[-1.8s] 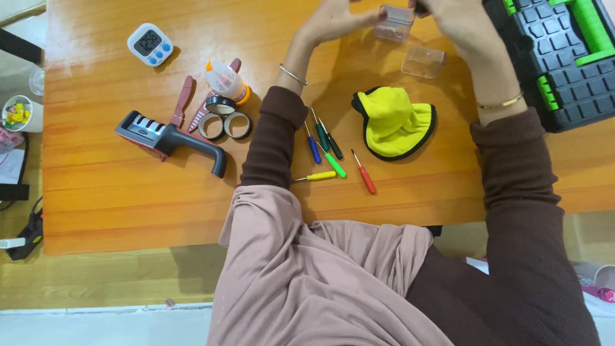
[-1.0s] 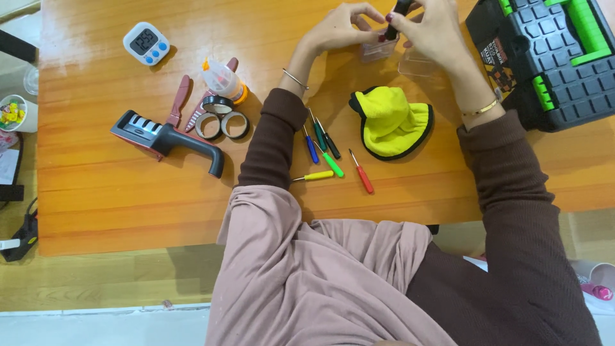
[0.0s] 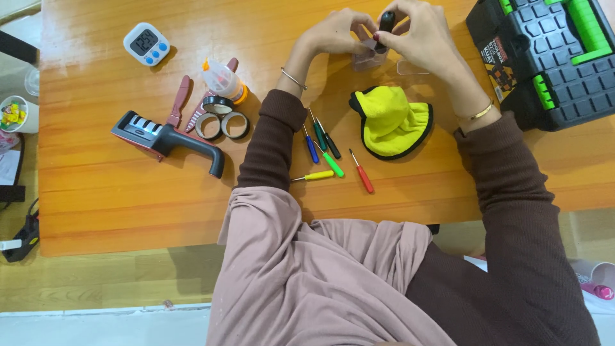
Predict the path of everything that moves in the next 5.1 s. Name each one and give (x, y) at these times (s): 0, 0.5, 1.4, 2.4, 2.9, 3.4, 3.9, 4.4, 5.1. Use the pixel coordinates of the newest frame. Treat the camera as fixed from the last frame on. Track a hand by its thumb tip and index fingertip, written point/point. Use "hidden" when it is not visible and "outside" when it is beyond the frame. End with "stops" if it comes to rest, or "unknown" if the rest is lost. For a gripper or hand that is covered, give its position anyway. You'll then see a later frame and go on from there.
black screwdriver grip handle: (384, 31) (383, 37) (379, 45) (380, 47) (380, 41) (376, 47) (379, 51) stops
yellow cloth with black trim: (392, 122) (392, 122) (392, 122) (392, 122) (392, 122) (392, 122) (392, 122) (392, 122) (367, 117)
left hand: (366, 52)/(375, 32) (366, 58)/(377, 24) (356, 66)/(375, 27) (356, 66)/(372, 44) (355, 69)/(369, 49) (354, 69)/(362, 48) (355, 67)/(366, 47) (343, 83)/(334, 43) (321, 144)/(320, 124)
right hand: (377, 32)/(387, 24) (379, 45)/(381, 27) (382, 46)/(374, 24) (387, 45)/(373, 29) (379, 41)/(381, 25) (381, 58)/(367, 37) (378, 50)/(366, 36) (381, 112)/(393, 86) (353, 126)/(356, 104)

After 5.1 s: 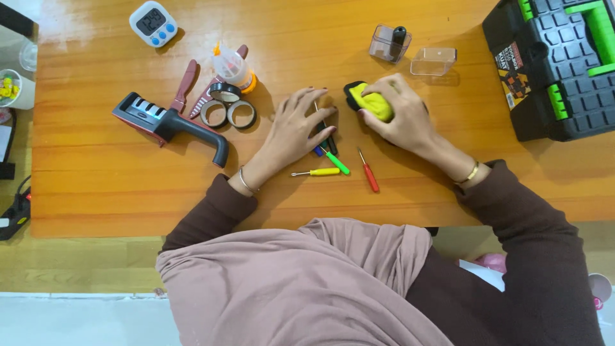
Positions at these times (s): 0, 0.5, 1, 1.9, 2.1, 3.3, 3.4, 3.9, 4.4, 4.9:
yellow cloth with black trim: (379, 106) (390, 104) (387, 113) (375, 128) (376, 129) (378, 130) stops
small black screwdriver: (332, 142) (338, 132) (306, 80) (346, 126) (343, 126) (341, 123) (343, 124) (344, 127) stops
left hand: (331, 131)/(331, 110) (337, 135)/(336, 123) (298, 81)/(297, 61) (344, 134)/(340, 123) (344, 133)/(339, 123) (341, 128)/(334, 119) (342, 129)/(336, 121) (343, 131)/(345, 122) (346, 131)/(333, 126) (337, 119)/(321, 135)
right hand: (365, 114)/(369, 92) (377, 108)/(383, 88) (376, 110)/(381, 94) (361, 134)/(359, 113) (362, 139)/(361, 115) (363, 133)/(364, 119) (363, 133)/(364, 119) (361, 133)/(363, 120) (363, 133)/(366, 120) (365, 139)/(372, 127)

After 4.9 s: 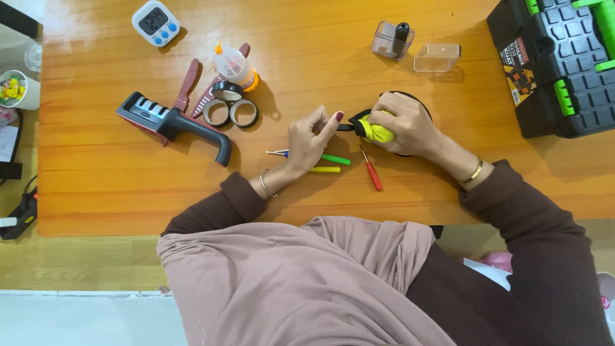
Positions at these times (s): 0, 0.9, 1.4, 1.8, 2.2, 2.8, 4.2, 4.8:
yellow cloth with black trim: (381, 130) (378, 128) (379, 128) (377, 128) (377, 128) (379, 125) (380, 119) (389, 120)
left hand: (339, 116)/(322, 131) (345, 129)/(338, 112) (345, 134)/(341, 118) (341, 123)/(341, 114) (338, 123)/(342, 111) (345, 127)/(343, 121) (351, 133)/(344, 122) (347, 131)/(339, 123)
right hand: (367, 135)/(374, 123) (356, 140)/(356, 115) (356, 137)/(364, 120) (359, 131)/(358, 114) (364, 135)/(364, 118) (366, 132)/(363, 117) (366, 128)/(363, 111) (386, 127)/(371, 116)

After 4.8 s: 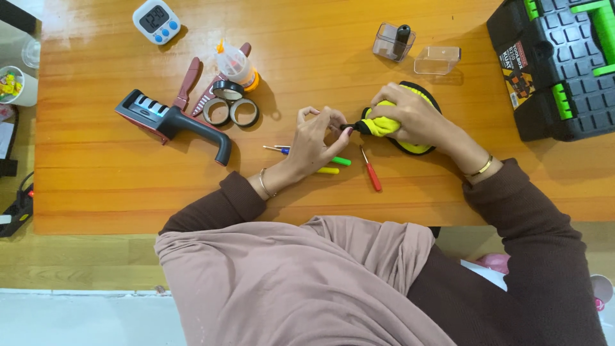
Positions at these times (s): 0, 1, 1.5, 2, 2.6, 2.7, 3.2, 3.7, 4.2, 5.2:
yellow cloth with black trim: (389, 122) (403, 119) (399, 114) (391, 119) (386, 126) (385, 128) (386, 129) (385, 132) (393, 130) (392, 129)
small black screwdriver: (350, 127) (356, 123) (359, 120) (346, 119) (339, 128) (337, 131) (346, 139) hidden hidden (364, 131)
left hand: (348, 132)/(340, 124) (347, 127)/(344, 120) (350, 130)/(345, 128) (334, 114)/(329, 130) (343, 127)/(334, 128) (347, 131)/(341, 131) (345, 143)/(344, 137) (360, 151)/(351, 143) (355, 149)/(350, 125) (352, 143)/(348, 136)
right hand: (386, 129)/(371, 117) (381, 123)/(378, 115) (379, 107)/(380, 104) (367, 117)/(370, 111) (367, 133)/(364, 120) (361, 137)/(363, 123) (364, 142)/(360, 129) (362, 147)/(358, 132) (360, 147)/(371, 132) (371, 129)/(375, 114)

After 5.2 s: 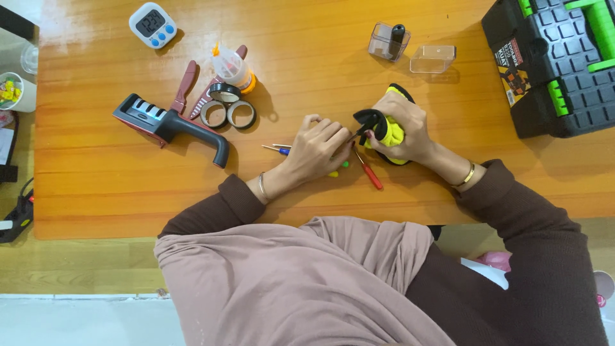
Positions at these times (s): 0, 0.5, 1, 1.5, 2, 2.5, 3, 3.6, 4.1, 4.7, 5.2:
yellow cloth with black trim: (388, 129) (395, 123) (390, 125) (398, 125) (385, 123) (391, 119) (396, 113) (440, 95) (395, 121) (399, 116) (418, 99)
left hand: (349, 144)/(345, 137) (352, 140)/(345, 137) (353, 142)/(344, 141) (354, 141)/(345, 143) (351, 146)/(342, 143) (351, 143)/(342, 145) (356, 143)/(345, 145) (347, 144)/(338, 148) (352, 148)/(345, 149) (348, 144)/(347, 141) (349, 135)/(340, 135)
right hand: (368, 129)/(371, 115) (376, 119)/(384, 103) (363, 128)/(371, 118) (372, 114)/(387, 114) (359, 147)/(351, 120) (371, 133)/(364, 128) (378, 127)/(371, 123) (411, 112)/(415, 106) (372, 149)/(365, 138) (382, 134)/(371, 125) (403, 111)/(400, 100)

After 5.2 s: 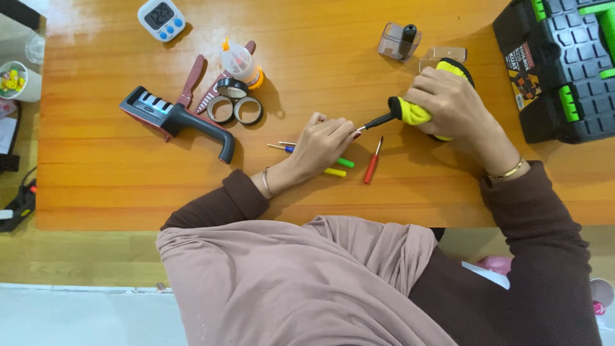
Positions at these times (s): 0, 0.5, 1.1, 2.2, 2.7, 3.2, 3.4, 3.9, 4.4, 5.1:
yellow cloth with black trim: (429, 101) (403, 105) (408, 108) (409, 111) (408, 112) (413, 115) (413, 116) (417, 120) (417, 122) (411, 124)
small black screwdriver: (375, 123) hidden hidden hidden hidden (361, 128) (359, 126) (363, 126) (362, 127) hidden
left hand: (358, 134)/(348, 134) (353, 132)/(349, 130) (352, 135)/(350, 131) (353, 141)/(350, 134) (354, 138)/(350, 133) (354, 132)/(348, 129) (353, 131)/(348, 127) (354, 130)/(350, 127) (354, 129)/(351, 128) (362, 148)/(353, 142)
right hand: (413, 112)/(410, 101) (378, 132)/(367, 116) (386, 133)/(375, 120) (390, 135)/(377, 123) (392, 142)/(376, 122) (390, 139)/(383, 116) (389, 139)/(383, 117) (394, 138)/(389, 115) (393, 142)/(387, 120) (386, 142)/(375, 131)

